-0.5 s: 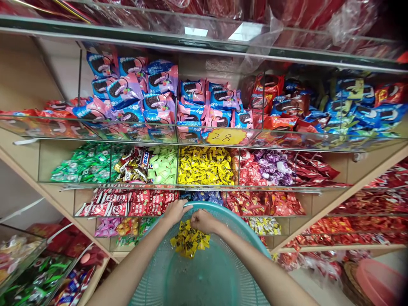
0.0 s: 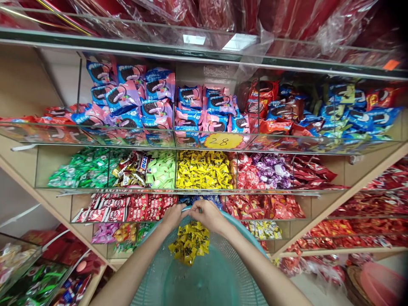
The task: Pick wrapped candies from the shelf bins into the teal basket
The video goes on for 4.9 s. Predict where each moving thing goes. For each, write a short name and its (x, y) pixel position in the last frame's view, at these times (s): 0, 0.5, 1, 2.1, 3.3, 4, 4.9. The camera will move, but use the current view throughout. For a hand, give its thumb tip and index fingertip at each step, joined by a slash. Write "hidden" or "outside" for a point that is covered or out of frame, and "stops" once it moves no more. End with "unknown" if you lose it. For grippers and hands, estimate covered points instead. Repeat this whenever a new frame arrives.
yellow wrapped candy: hidden hidden (208, 174) (183, 230) hidden hidden hidden
yellow wrapped candy: hidden hidden hidden hidden hidden (219, 176) (185, 220)
right hand: (191, 212)/(191, 216) (214, 181)/(211, 178) (211, 178)/(207, 177) (189, 222)/(182, 228) (193, 191)/(195, 197) (222, 179)/(222, 182) (194, 215)/(195, 219)

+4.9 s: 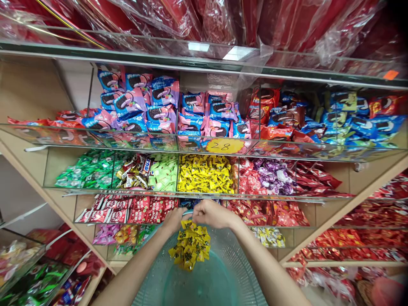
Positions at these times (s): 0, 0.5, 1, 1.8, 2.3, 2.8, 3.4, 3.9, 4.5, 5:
teal plastic basket: (201, 266) (200, 266) (204, 266) (205, 263) (205, 261) (204, 262) (200, 256) (200, 247) (204, 245) (203, 241)
yellow wrapped candy: hidden hidden hidden (213, 183) (214, 182) (202, 193) hidden hidden hidden hidden
right hand: (195, 219)/(196, 222) (203, 227)/(200, 229) (200, 194)/(202, 195) (214, 186)/(213, 184) (214, 184)/(213, 184) (204, 189)/(205, 192) (207, 227)/(202, 227) (204, 225)/(200, 221) (225, 183)/(222, 184) (228, 184)/(224, 182)

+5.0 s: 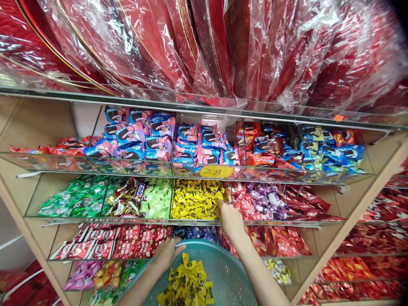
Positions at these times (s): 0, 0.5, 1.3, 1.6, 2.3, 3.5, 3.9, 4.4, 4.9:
teal plastic basket: (199, 281) (198, 274) (197, 275) (196, 278) (194, 296) (200, 295) (199, 296) stops
yellow wrapped candy: hidden hidden (219, 205) (217, 208) (179, 259) hidden hidden hidden hidden
right hand: (223, 209)/(219, 207) (223, 210)/(219, 211) (219, 208)/(218, 208) (212, 205)/(210, 204) (185, 257)/(182, 254) (215, 205)/(216, 208) (213, 208)/(217, 211) stops

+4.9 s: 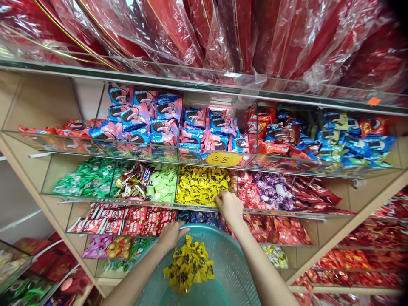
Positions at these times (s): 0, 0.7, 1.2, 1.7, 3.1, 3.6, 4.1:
teal plastic basket: (200, 274) (197, 280) (196, 279) (196, 278) (199, 276) (198, 282) (198, 281)
yellow wrapped candy: (217, 196) (187, 220) (189, 239) hidden hidden hidden hidden
yellow wrapped candy: hidden hidden hidden hidden (221, 200) (189, 239) hidden
right hand: (219, 197)/(220, 200) (197, 217)/(198, 223) (199, 241)/(196, 243) (193, 224)/(195, 229) (213, 199)/(212, 193) (192, 240)/(190, 236) (195, 241)/(192, 236)

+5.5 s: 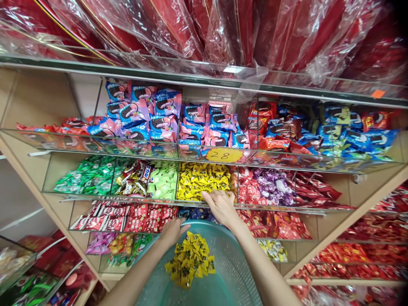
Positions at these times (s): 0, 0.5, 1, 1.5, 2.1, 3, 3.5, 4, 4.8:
yellow wrapped candy: hidden hidden (217, 198) (192, 231) hidden hidden hidden hidden hidden
right hand: (204, 193)/(206, 205) (207, 196)/(210, 204) (212, 199)/(210, 200) (192, 235)/(187, 232) (192, 245)/(183, 246) (180, 240)/(181, 242) (184, 198)/(185, 193) (183, 197)/(185, 187) (187, 254)/(185, 254)

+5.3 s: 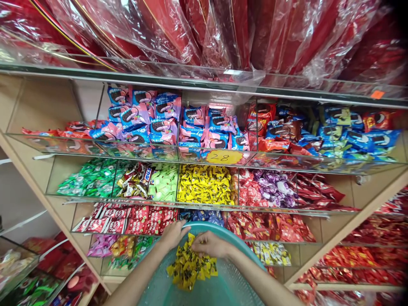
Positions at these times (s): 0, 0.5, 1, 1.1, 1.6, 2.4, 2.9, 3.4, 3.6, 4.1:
teal plastic basket: (204, 272) (202, 271) (208, 263) (208, 263) (208, 262) (210, 265) (210, 266) (210, 265) (210, 265) (208, 261)
right hand: (190, 248)/(191, 253) (190, 222)/(182, 217) (200, 169)/(202, 163) (201, 165)/(203, 158) (202, 164)/(205, 155) (203, 178)/(204, 172) (206, 188)/(206, 182) (206, 196)/(206, 185) (207, 197)/(207, 189) (188, 173)/(189, 165)

